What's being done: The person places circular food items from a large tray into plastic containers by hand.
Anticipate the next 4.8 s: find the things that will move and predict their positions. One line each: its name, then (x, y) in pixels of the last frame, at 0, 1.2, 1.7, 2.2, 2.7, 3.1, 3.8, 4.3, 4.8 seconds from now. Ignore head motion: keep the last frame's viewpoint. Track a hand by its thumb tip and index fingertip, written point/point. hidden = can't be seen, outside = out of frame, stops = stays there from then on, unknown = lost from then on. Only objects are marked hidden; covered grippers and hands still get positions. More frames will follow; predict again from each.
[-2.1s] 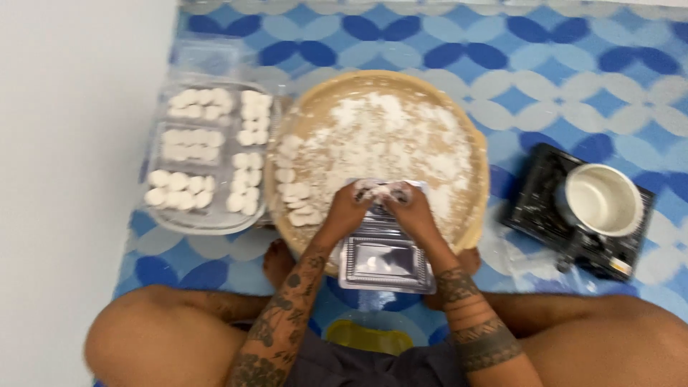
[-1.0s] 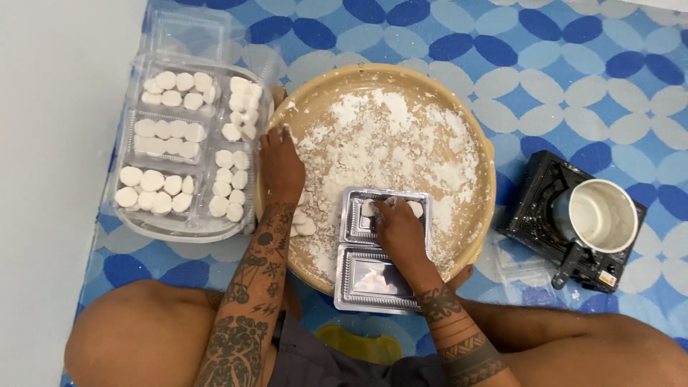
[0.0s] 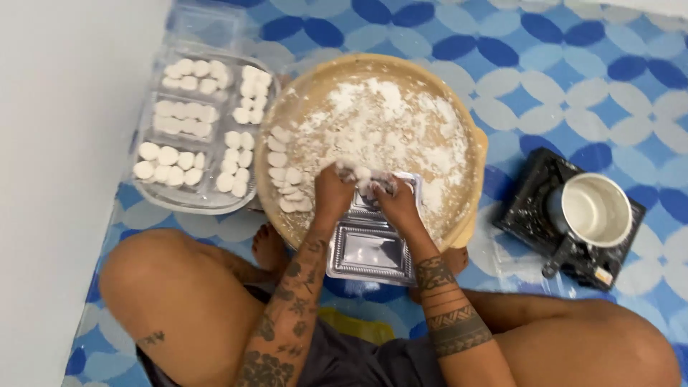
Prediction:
white floured dough disc: (362, 175) (383, 190) stops
white floured dough disc: hidden hidden (383, 192) (404, 207) hidden hidden hidden hidden hidden
white floured dough disc: hidden hidden hidden hidden (310, 168) (364, 193) (392, 197) hidden hidden
white floured dough disc: hidden hidden hidden hidden hidden hidden (349, 180) (359, 198) (368, 203)
left hand: (362, 178)/(355, 172) (294, 184)/(293, 175) (373, 201)/(365, 186) (296, 195)/(297, 190) (324, 176)/(323, 167) (358, 188)/(359, 177) (354, 180)/(348, 181) (356, 216)/(354, 199) (333, 206)/(334, 184)
right hand: (368, 186)/(376, 178) (381, 203)/(385, 188) (393, 195)/(392, 188) (403, 205)/(404, 197) (387, 203)/(386, 189) (368, 205)/(369, 190) (393, 205)/(400, 190) (366, 200)/(366, 194) (372, 201)/(373, 192)

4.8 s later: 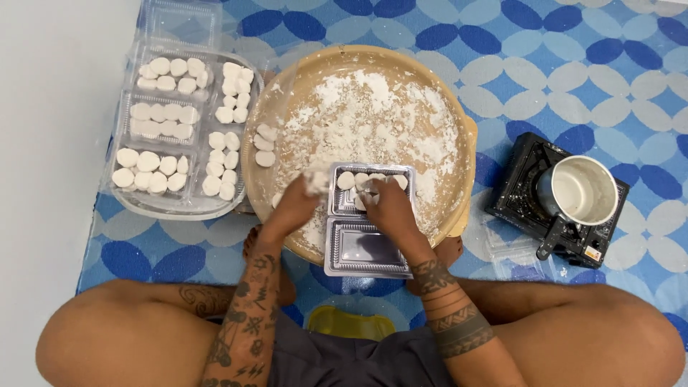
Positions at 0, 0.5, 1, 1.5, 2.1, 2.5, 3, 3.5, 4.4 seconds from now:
clear plastic clamshell container: (371, 218) (371, 218) (371, 218) (371, 219) (369, 220) (368, 221) (370, 222) (369, 225) (345, 155)
white floured dough disc: (362, 199) (360, 196) (304, 152) (240, 100) stops
white floured dough disc: (316, 182) (316, 177) (342, 202) (235, 115) stops
left hand: (327, 204)/(327, 181) (329, 186)/(326, 185) (332, 184)/(326, 175) (334, 181)/(326, 167) (340, 183)/(328, 165) (348, 185)/(340, 166) (348, 182)/(347, 168) (343, 174)/(343, 150) (267, 127)/(224, 100)
right hand: (366, 197)/(366, 187) (363, 195)/(365, 186) (347, 208)/(343, 182) (410, 185)/(416, 169) (412, 175)/(415, 173) (413, 182)/(416, 177) (417, 194)/(421, 176) (402, 189)/(416, 186) (395, 164)/(391, 133)

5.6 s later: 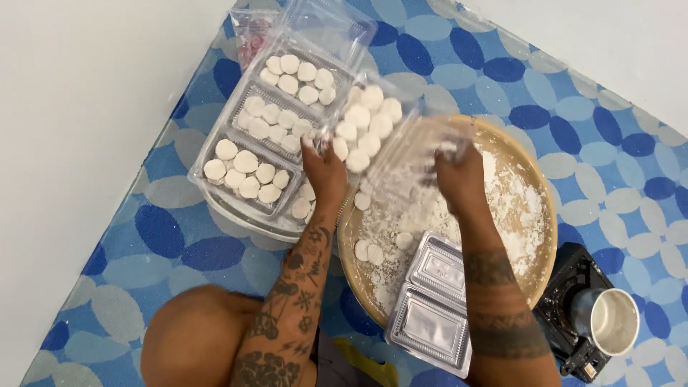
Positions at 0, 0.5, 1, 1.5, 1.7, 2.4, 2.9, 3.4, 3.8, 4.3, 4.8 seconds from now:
clear plastic clamshell container: (400, 140) (390, 129) (386, 133) stops
white floured dough disc: (405, 241) (405, 241) (421, 247) (436, 267) (465, 307) (450, 265) (445, 261) (439, 259) (448, 269) (456, 281) (449, 266)
white floured dough disc: hidden hidden hidden hidden (375, 253) (375, 253) (375, 253) (375, 253) (375, 253) (375, 253) (394, 259)
left hand: (329, 147)/(307, 138) (343, 159)/(306, 145) (391, 233)/(386, 217) (419, 273)/(408, 250) (440, 295)/(435, 285) (419, 261)/(414, 238) (424, 267)/(423, 241) (419, 269)/(420, 243) (439, 267)/(433, 258) (439, 272)/(435, 268) (403, 255)/(403, 239)
right hand: (435, 154)/(442, 136) (418, 146)/(440, 128) (416, 246)/(416, 235) (418, 261)/(427, 244) (447, 306)/(450, 291) (442, 270)/(451, 259) (437, 263)/(440, 259) (435, 260)/(438, 251) (438, 269)/(438, 254) (441, 279)/(442, 269) (439, 267)/(444, 260)

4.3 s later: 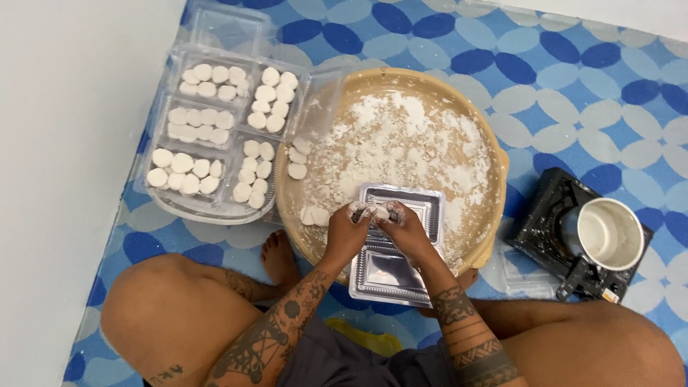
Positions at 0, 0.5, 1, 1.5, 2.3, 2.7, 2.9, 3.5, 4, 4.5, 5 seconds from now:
white floured dough disc: (380, 213) (385, 208) (377, 197) stops
white floured dough disc: (320, 217) (335, 216) (351, 214) (369, 213) (388, 207) (388, 208) (387, 209) (383, 208) (394, 206) (394, 204) (398, 202)
white floured dough disc: (307, 216) (307, 216) (307, 216) (307, 216) (307, 216) (307, 216) (307, 216) (307, 216) (307, 216) (335, 213) (366, 209)
left hand: (371, 213)/(371, 212) (338, 207)/(337, 194) (322, 225)/(320, 207) (370, 220)/(364, 209) (377, 217)/(371, 206) (374, 217)/(376, 214) (375, 218)/(376, 213) (376, 209)/(377, 206) (363, 217)/(359, 211) (313, 221)/(313, 211) (362, 217)/(354, 203)
right hand: (376, 220)/(376, 210) (384, 214)/(390, 208) (384, 211)/(384, 201) (376, 220)/(370, 211) (403, 218)/(406, 209) (395, 215)/(396, 209) (389, 216)/(390, 207) (384, 217)/(390, 201) (396, 210)/(404, 204) (398, 217)/(405, 207) (373, 221)/(374, 209)

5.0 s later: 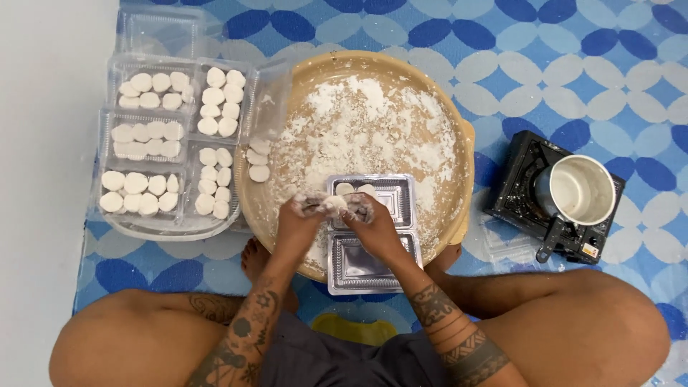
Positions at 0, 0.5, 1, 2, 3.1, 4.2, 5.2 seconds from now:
white floured dough disc: (335, 204) (366, 195) (376, 195) (386, 195) (381, 192) stops
white floured dough disc: (259, 173) (259, 173) (259, 173) (259, 173) (261, 172) (405, 197) (385, 201)
left hand: (331, 213)/(322, 200) (360, 203)/(359, 197) (373, 195)/(374, 193) (352, 193)/(337, 176) (255, 179)/(249, 162) (388, 231)/(387, 212) (376, 207)/(375, 206)
right hand: (343, 215)/(343, 203) (382, 205)/(380, 198) (380, 198)/(387, 181) (390, 200)/(395, 194) (397, 199)/(403, 183) (408, 199)/(416, 190) (391, 204)/(391, 193)

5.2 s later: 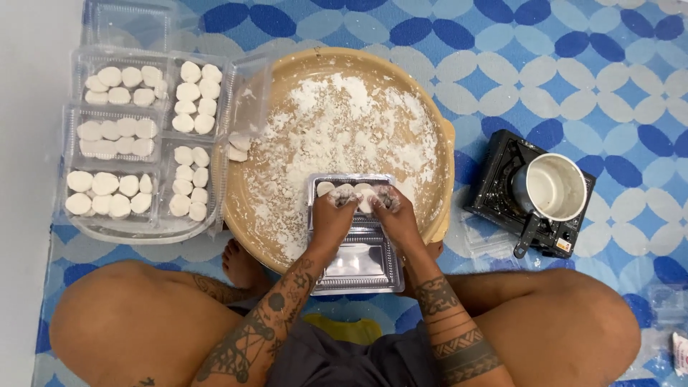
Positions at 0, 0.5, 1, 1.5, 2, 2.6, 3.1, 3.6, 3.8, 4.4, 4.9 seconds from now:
white floured dough disc: (367, 200) (378, 194) stops
white floured dough disc: (237, 154) (237, 154) (259, 170) (281, 185) (333, 192) (311, 231) (328, 246) (329, 223) (327, 209) (319, 202) (317, 193)
left hand: (358, 206)/(356, 205) (340, 185)/(333, 187) (252, 152)/(226, 155) (302, 181)/(290, 182) (338, 199)/(327, 188) (332, 217)/(318, 207) (342, 237)/(335, 226) (334, 218)/(334, 223) (332, 212)/(331, 218) (319, 205)/(319, 204) (321, 195)/(322, 200)
right hand: (373, 203)/(373, 192) (377, 201)/(381, 192) (381, 203)/(386, 190) (374, 196)/(380, 182) (347, 189)/(359, 180) (338, 209)/(339, 211) (347, 229)/(347, 229) (342, 214)/(341, 206) (343, 203)/(339, 198) (329, 212)/(334, 198) (341, 194)/(339, 188)

